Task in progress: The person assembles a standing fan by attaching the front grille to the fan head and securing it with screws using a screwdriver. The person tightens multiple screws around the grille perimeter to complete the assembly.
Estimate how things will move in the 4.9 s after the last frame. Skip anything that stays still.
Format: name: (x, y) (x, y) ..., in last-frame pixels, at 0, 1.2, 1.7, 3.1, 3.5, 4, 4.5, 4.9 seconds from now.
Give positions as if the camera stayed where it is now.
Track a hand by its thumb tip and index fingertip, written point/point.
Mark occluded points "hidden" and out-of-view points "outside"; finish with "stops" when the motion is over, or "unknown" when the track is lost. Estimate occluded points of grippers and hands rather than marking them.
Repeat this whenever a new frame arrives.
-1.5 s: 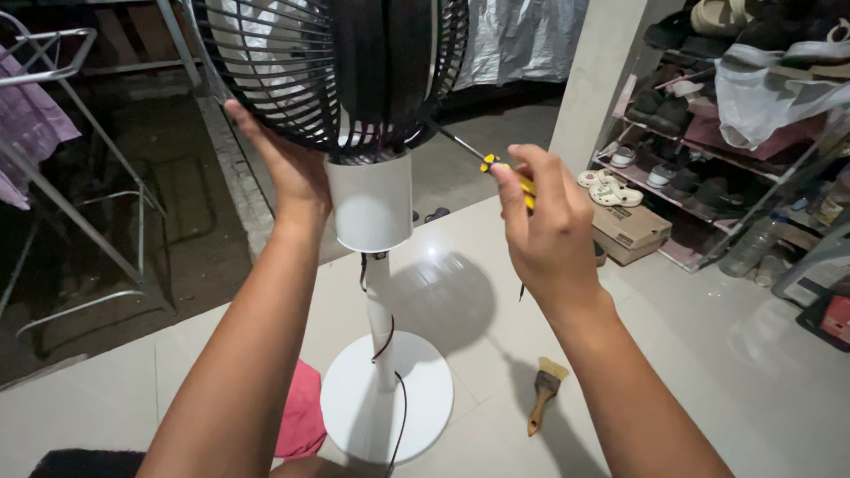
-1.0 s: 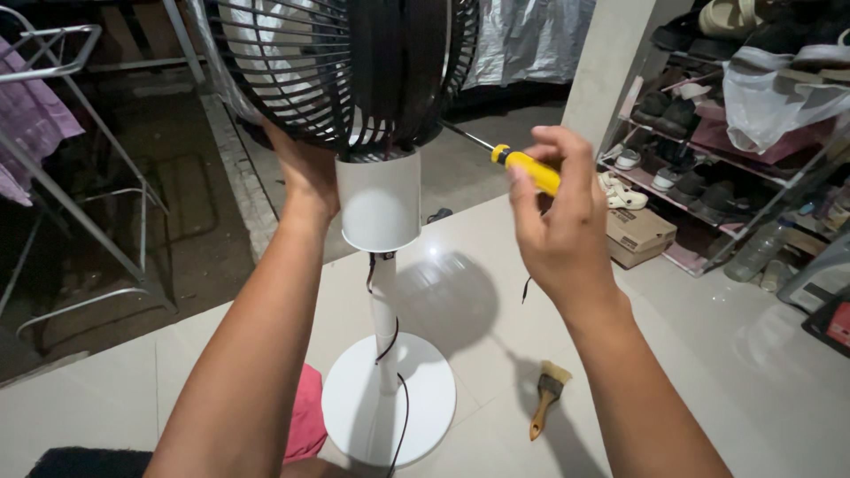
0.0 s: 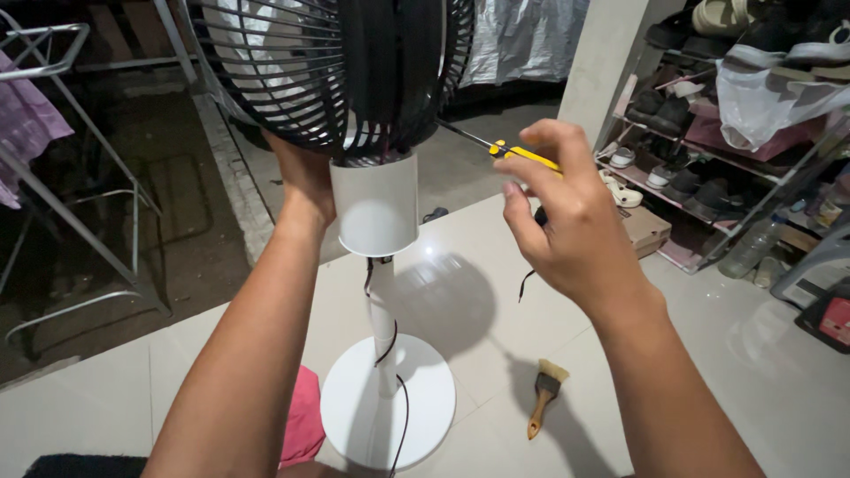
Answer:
right hand: (510, 186)/(510, 154) (517, 154)/(540, 127) (517, 157)/(525, 143) (522, 164)/(539, 134) (514, 174)/(521, 150) (520, 167)/(525, 145) (523, 167)/(528, 150) (522, 184)/(518, 154)

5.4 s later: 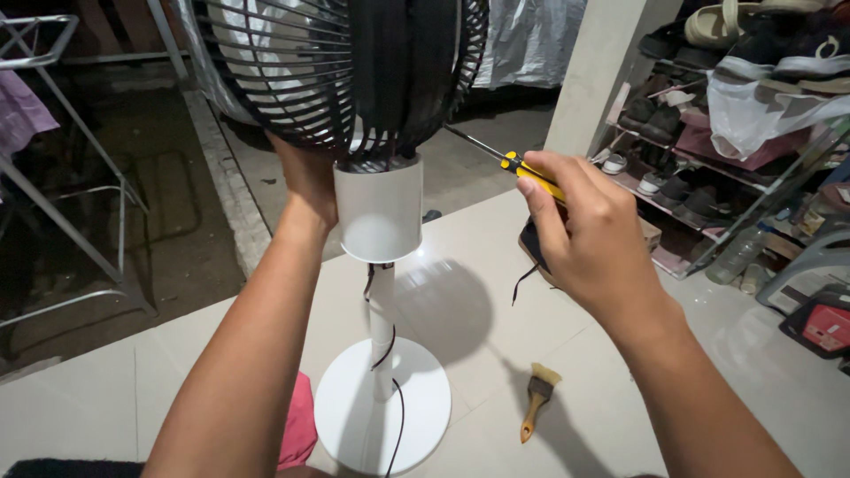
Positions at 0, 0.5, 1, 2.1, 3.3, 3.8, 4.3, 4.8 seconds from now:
yellow and black screwdriver: (513, 163) (508, 165) (510, 168) (581, 354) (535, 347) (462, 324) (418, 190) (399, 17)
small silver screw: hidden hidden hidden (645, 380) (585, 288) (498, 221) outside outside
left hand: (268, 102)/(344, 82) (263, 107)/(350, 84) (261, 109)/(333, 90) (586, 346)/(595, 358) (527, 361)/(540, 370) (453, 348)/(480, 340) (356, 139)/(396, 127) (192, 16)/(188, 8)
right hand: (526, 182)/(531, 161) (519, 179)/(525, 159) (517, 179)/(528, 168) (646, 387)/(657, 386) (602, 279)/(580, 279) (498, 277)/(477, 261) (458, 253)/(474, 209) (472, 26)/(493, 12)

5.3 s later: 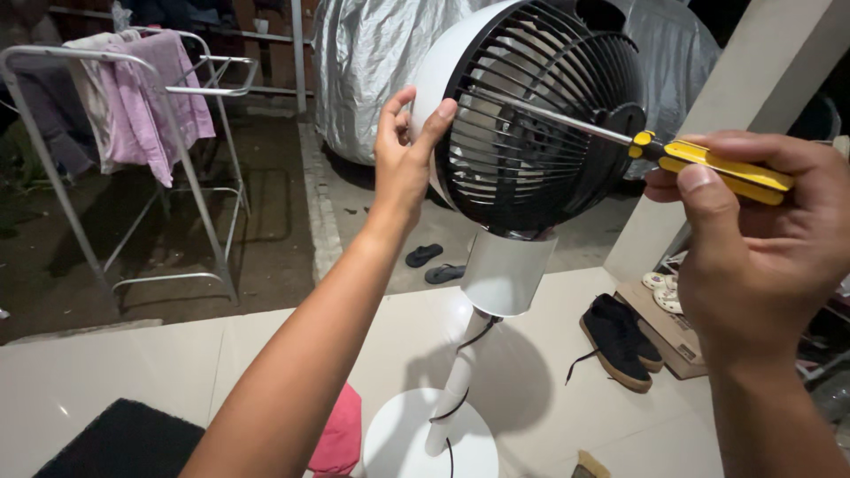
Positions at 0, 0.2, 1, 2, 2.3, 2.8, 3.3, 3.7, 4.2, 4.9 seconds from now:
yellow and black screwdriver: (643, 146) (639, 143) (607, 129) (603, 133) (596, 127) (603, 137) (606, 121) (599, 128) (604, 128) (595, 133)
right hand: (697, 166)/(724, 156) (698, 158)/(720, 155) (655, 127)/(670, 106) (640, 127)/(676, 84) (635, 147)/(650, 135) (652, 137)/(658, 130) (635, 135)/(648, 119) (637, 132)/(648, 120) (631, 140)/(646, 128) (599, 151)/(610, 129)

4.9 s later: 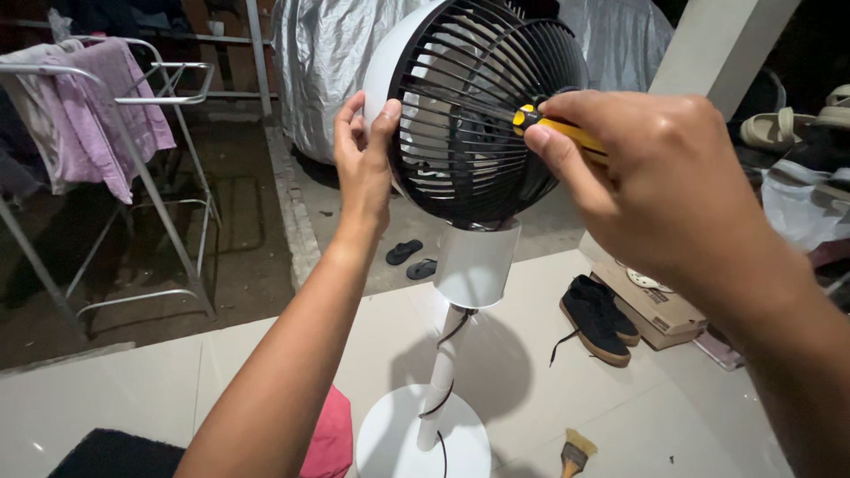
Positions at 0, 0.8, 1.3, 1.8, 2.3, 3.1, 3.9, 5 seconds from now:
white standing fan with black grille: (475, 266) (481, 286) stops
yellow and black screwdriver: (527, 119) (726, 282) (797, 464) (717, 469) (763, 458) (649, 429) (645, 438) (653, 416)
small silver screw: hidden hidden hidden (682, 468) (702, 446) (626, 291) (618, 283) (613, 260)
left hand: (389, 109)/(365, 94) (717, 346)/(705, 287) (680, 383)/(695, 395) (645, 427)/(660, 436) (683, 454)/(684, 440) (615, 282)/(629, 275) (601, 279)/(620, 279) (601, 270)/(618, 265)
right hand: (532, 137)/(542, 115) (757, 304)/(753, 286) (778, 475)/(770, 471) (685, 470)/outside (717, 452)/(738, 465) (646, 449)/(630, 426) (654, 467)/(614, 436) (663, 443)/(685, 443)

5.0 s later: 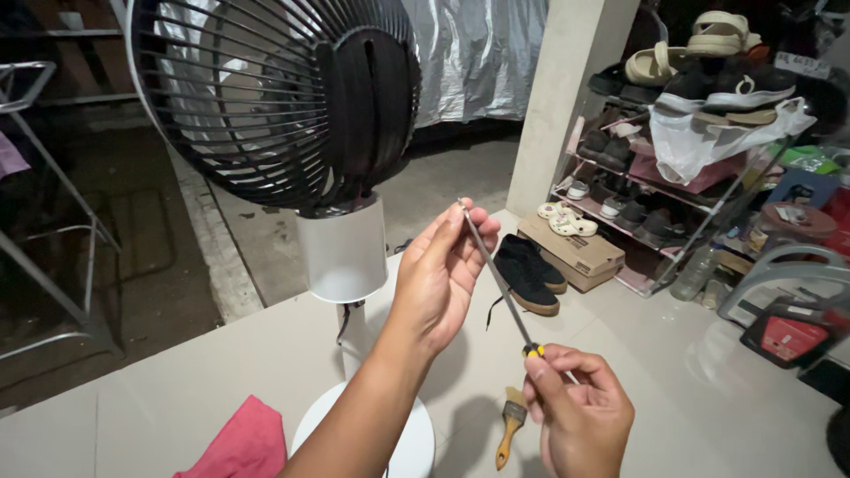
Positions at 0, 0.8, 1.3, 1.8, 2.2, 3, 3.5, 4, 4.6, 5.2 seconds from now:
white standing fan with black grille: (343, 252) (323, 238) stops
yellow and black screwdriver: (529, 345) (576, 249) (540, 158) (519, 106) (503, 83) (456, 56) (456, 56) (455, 48) (455, 54) (449, 53)
small silver screw: (461, 202) (466, 95) (427, 57) (404, 41) hidden hidden hidden hidden hidden hidden
left hand: (450, 214)/(468, 206) (359, 243)/(246, 185) (352, 247)/(249, 184) (352, 246)/(248, 183) (355, 246)/(250, 182) (359, 248)/(256, 190) stops
right hand: (539, 368)/(557, 363) (595, 282)/(607, 264) (552, 182)/(564, 164) (531, 124)/(540, 108) (520, 95)/(524, 80) (468, 38)/(495, 28) (465, 34)/outside (467, 37)/(483, 39) (470, 38)/(488, 25) (465, 51)/(483, 35)

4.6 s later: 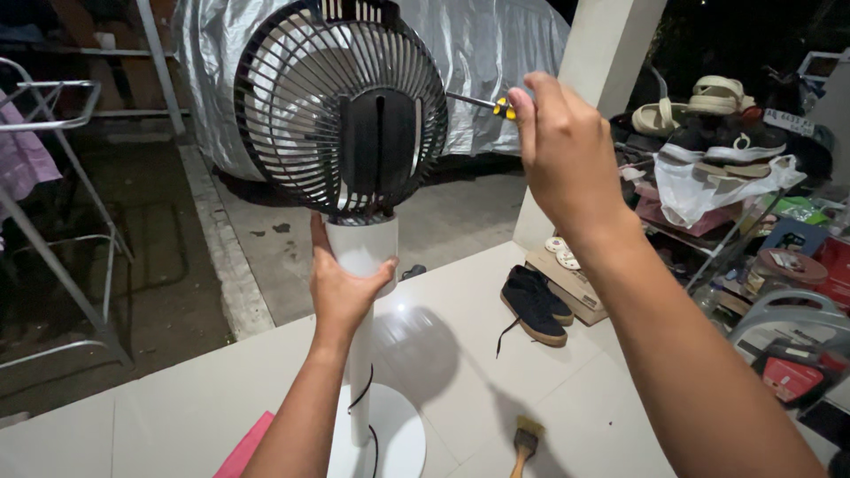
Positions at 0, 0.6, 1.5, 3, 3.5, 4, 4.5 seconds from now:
white standing fan with black grille: (363, 255) (363, 255) (363, 251) (370, 251) (360, 257) (378, 235) (352, 236)
yellow and black screwdriver: (501, 108) (496, 107) (490, 105) (525, 124) (554, 354) (525, 368) (627, 386)
left hand: (392, 263)/(310, 207) (392, 263)/(309, 208) (395, 258)/(310, 206) (398, 262)/(321, 212) (369, 346)/(361, 321) (402, 310)/(378, 308) (400, 318)/(388, 317)
right hand: (515, 96)/(528, 87) (509, 106)/(525, 95) (501, 131)/(514, 115) (521, 141)/(546, 134) (567, 368)/(553, 372) (529, 384)/(530, 367) (606, 384)/(610, 387)

